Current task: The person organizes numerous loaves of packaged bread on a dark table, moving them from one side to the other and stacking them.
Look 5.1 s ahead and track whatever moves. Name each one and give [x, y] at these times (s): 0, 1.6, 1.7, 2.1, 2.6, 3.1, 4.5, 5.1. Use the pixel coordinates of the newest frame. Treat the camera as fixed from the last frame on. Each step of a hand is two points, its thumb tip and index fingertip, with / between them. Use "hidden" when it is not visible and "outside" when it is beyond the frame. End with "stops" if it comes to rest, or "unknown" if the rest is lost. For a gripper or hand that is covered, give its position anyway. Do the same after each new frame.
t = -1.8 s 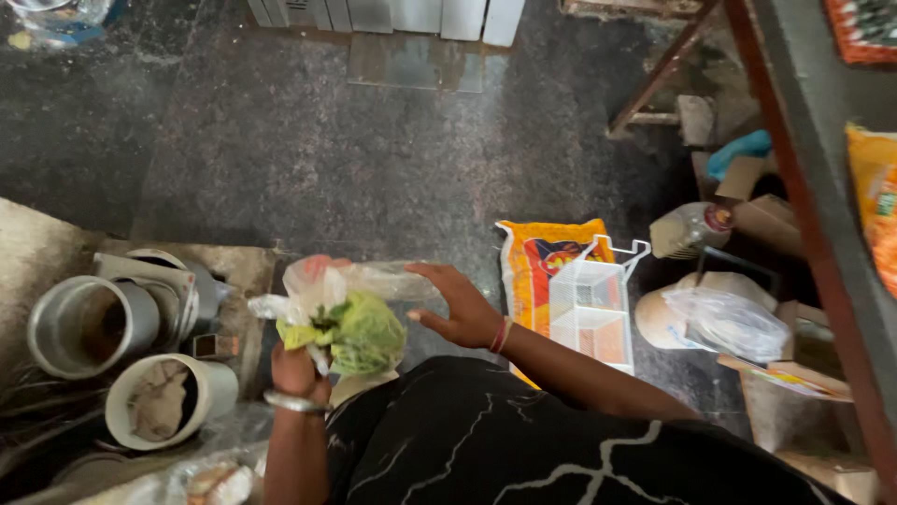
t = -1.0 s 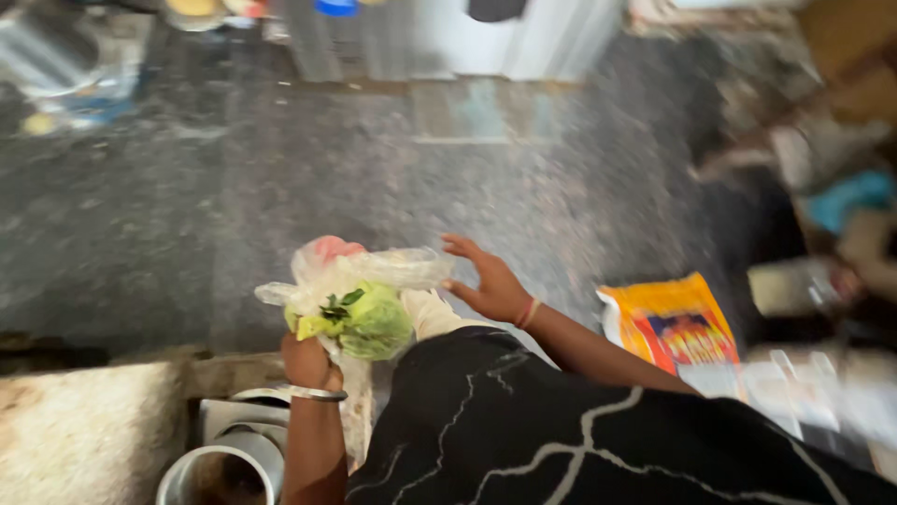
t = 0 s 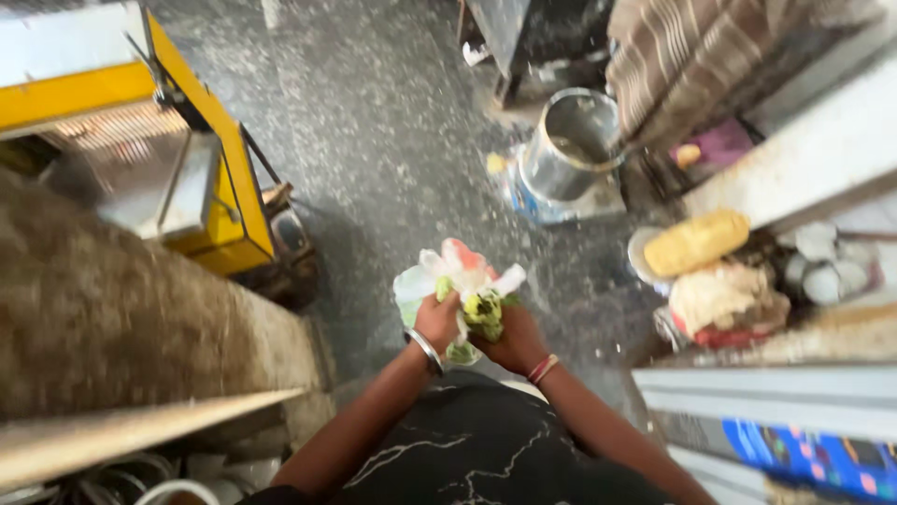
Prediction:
plastic bags of vegetables: [460, 299] outside outside outside hidden hidden hidden hidden
left hand: [456, 293]/[465, 289] outside outside outside outside outside outside outside
right hand: [469, 334]/[474, 310] outside outside outside unknown

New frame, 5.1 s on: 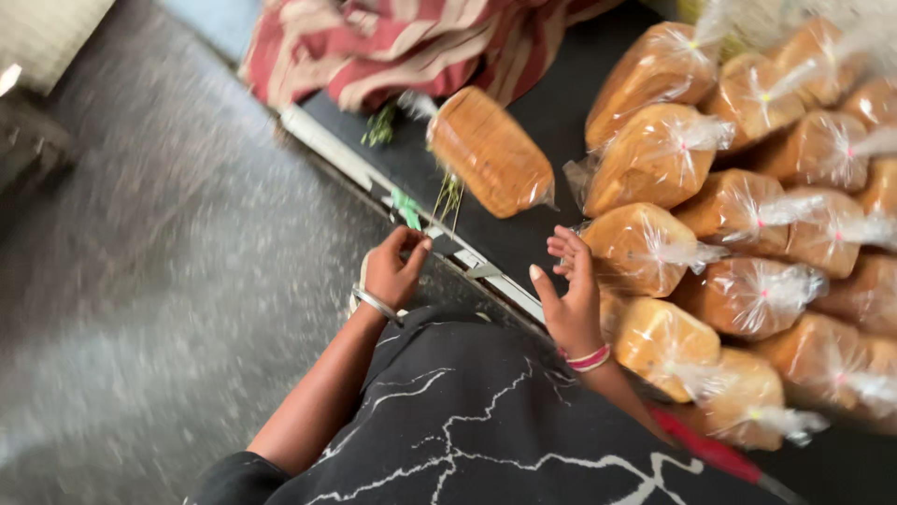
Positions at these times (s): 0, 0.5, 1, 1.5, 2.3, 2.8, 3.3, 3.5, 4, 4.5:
bagged bread loaf: [491, 151] [474, 164] [585, 182] [545, 178] [533, 150] outside outside stops
bagged bread loaf: [649, 77] [649, 77] [649, 77] [649, 77] [649, 77] [649, 77] [649, 77] [678, 24] [580, 112] [563, 43]
left hand: [426, 240]/[422, 238] [419, 171]/[404, 136] [410, 168]/[401, 138] [407, 166]/[398, 140] [403, 164]/[389, 137] [391, 164]/[380, 135] [396, 163]/[385, 142] [401, 164]/[390, 143] [407, 179]/[401, 157] [409, 181]/[402, 163]
right hand: [530, 266]/[556, 225] [464, 205]/[493, 133] [525, 194]/[608, 213] [504, 201]/[609, 203] [507, 167]/[579, 151] outside/[642, 20] [564, 15]/outside [623, 38]/[691, 14] [543, 136]/[635, 95] [548, 103]/[594, 54]

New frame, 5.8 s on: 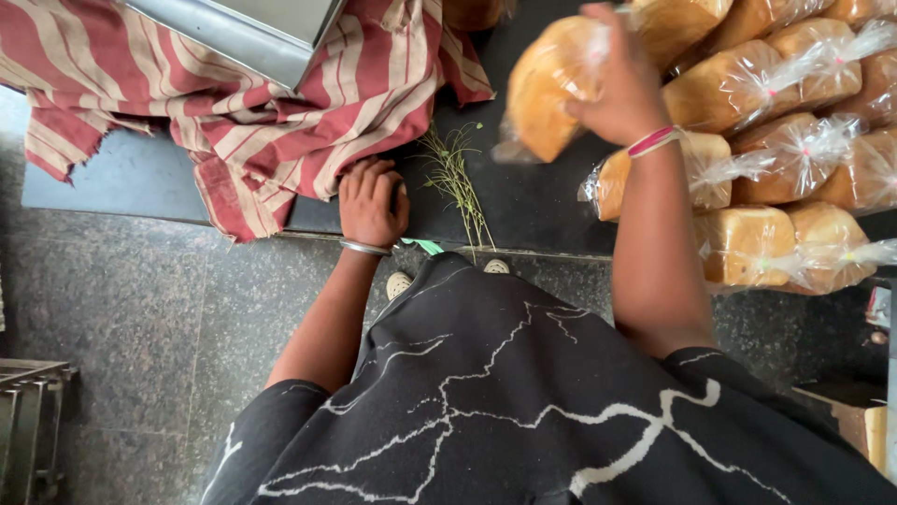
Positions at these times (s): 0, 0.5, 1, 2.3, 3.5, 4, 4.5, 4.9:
bagged bread loaf: [558, 87] [503, 93] [445, 23] outside stops
bagged bread loaf: [659, 178] [659, 178] [659, 178] [469, 120] [489, 91] [501, 74] stops
bagged bread loaf: [743, 248] [743, 248] [743, 248] [743, 248] [665, 198] [540, 173] [490, 164] [397, 159]
bagged bread loaf: [827, 248] [827, 248] [827, 248] [827, 248] [827, 248] [827, 248] [827, 248] [809, 206]
left hand: [405, 188]/[400, 174] [423, 209]/[414, 181] [419, 199]/[407, 179] [467, 173]/[416, 100] [482, 130]/[487, 64] [492, 228]/[487, 160] [470, 216]/[444, 184] [463, 230]/[419, 202]
right hand: [575, 101]/[605, 15] [489, 150]/[510, 84] [436, 69]/outside [476, 186]/[512, 113] [647, 220]/[672, 156] [534, 218]/[539, 174] [485, 206]/[501, 153] [779, 213]/[861, 198]

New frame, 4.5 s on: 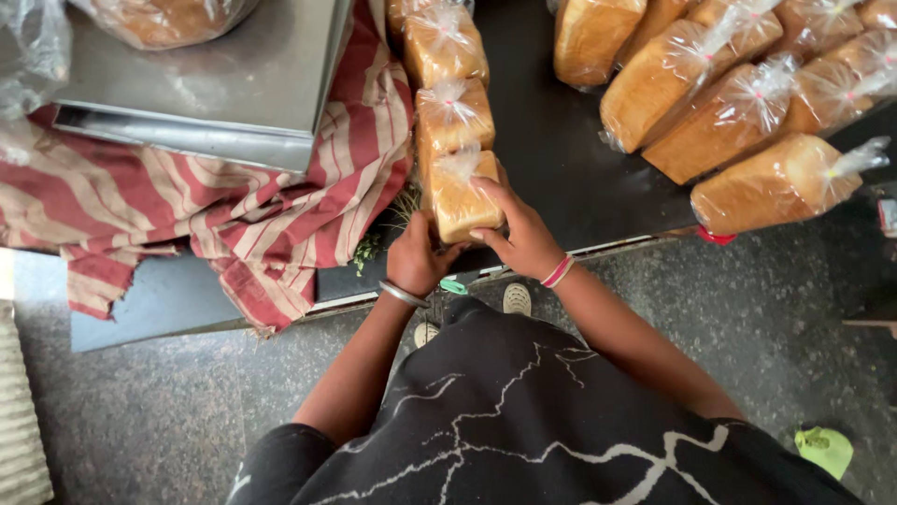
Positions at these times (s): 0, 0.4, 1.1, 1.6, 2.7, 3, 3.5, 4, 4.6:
bagged bread loaf: [465, 196] [378, 214] stops
bagged bread loaf: [771, 185] [797, 152] [593, 231] [487, 184] outside stops
bagged bread loaf: [596, 39] [596, 39] [596, 39] [596, 39] [596, 39] outside [487, 44] [422, 14] outside
left hand: [465, 245]/[433, 222] [460, 261]/[412, 245] [570, 270]/[542, 194] [482, 241]/[461, 205] [424, 117]/[405, 51] [431, 122]/[412, 57] [426, 128]/[411, 66] [425, 122]/[408, 62] [430, 120]/[410, 58]
right hand: [475, 234]/[477, 182] [760, 172]/[833, 140] [625, 234]/[614, 197] [492, 227]/[493, 198] [435, 34]/outside [508, 16]/outside [549, 56]/[479, 44] [453, 54]/outside outside

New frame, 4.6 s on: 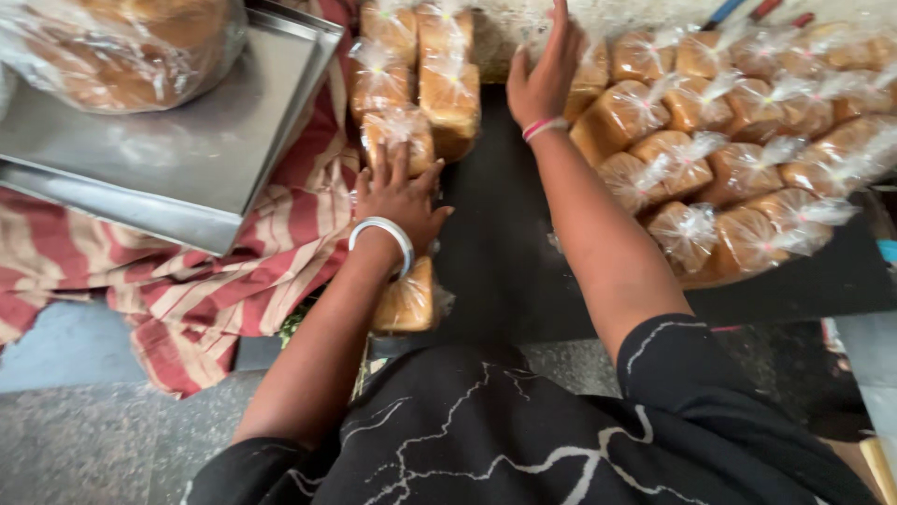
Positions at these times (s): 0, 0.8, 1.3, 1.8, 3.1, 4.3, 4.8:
bagged bread loaf: [586, 77] [534, 114] [467, 162] stops
bagged bread loaf: [624, 185] [624, 185] [624, 185] [624, 185] [546, 260] [463, 215] [463, 215]
bagged bread loaf: [680, 238] [680, 238] [680, 238] [680, 238] [680, 238] [659, 256] [633, 257]
left hand: [450, 211]/[438, 156] [451, 211]/[439, 158] [439, 213]/[422, 140] [454, 176]/[458, 142] unknown
right hand: [501, 64]/[533, 9] [518, 124]/[544, 62] [441, 180]/[457, 133] [474, 145]/[514, 101] [552, 289]/[545, 218] [646, 245]/[696, 194] [635, 267]/[649, 200]

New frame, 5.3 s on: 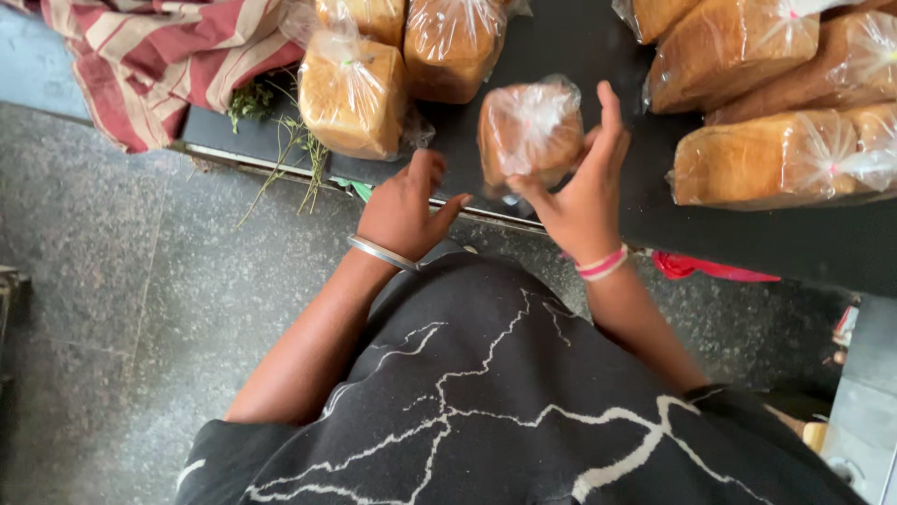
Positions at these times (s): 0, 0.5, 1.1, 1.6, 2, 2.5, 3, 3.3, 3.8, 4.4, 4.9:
bagged bread loaf: [353, 95] [353, 95] [371, 104] [366, 100] [285, 132] stops
bagged bread loaf: [530, 136] [492, 147] [460, 118] [465, 131] stops
bagged bread loaf: [764, 159] [764, 159] [764, 159] [764, 159] [764, 159] outside outside [820, 236] [575, 34] outside hidden
left hand: [467, 203]/[447, 156] [461, 214]/[444, 157] [393, 164]/[322, 99] [374, 181]/[310, 87] [393, 145]/[395, 105] [564, 247]/[580, 225] [647, 231]/[652, 192] [603, 263]/[606, 192] [520, 202]/[501, 133] [547, 225]/[562, 147] [627, 236]/[651, 164]
right hand: [516, 175]/[597, 93] [484, 195]/[500, 139] [454, 175]/[458, 161] [468, 193]/[530, 141] [547, 199]/[566, 181] [820, 194]/outside [803, 255]/[813, 227] [631, 275]/[684, 218] [531, 105]/[555, 81] outside [713, 117]/[751, 99]

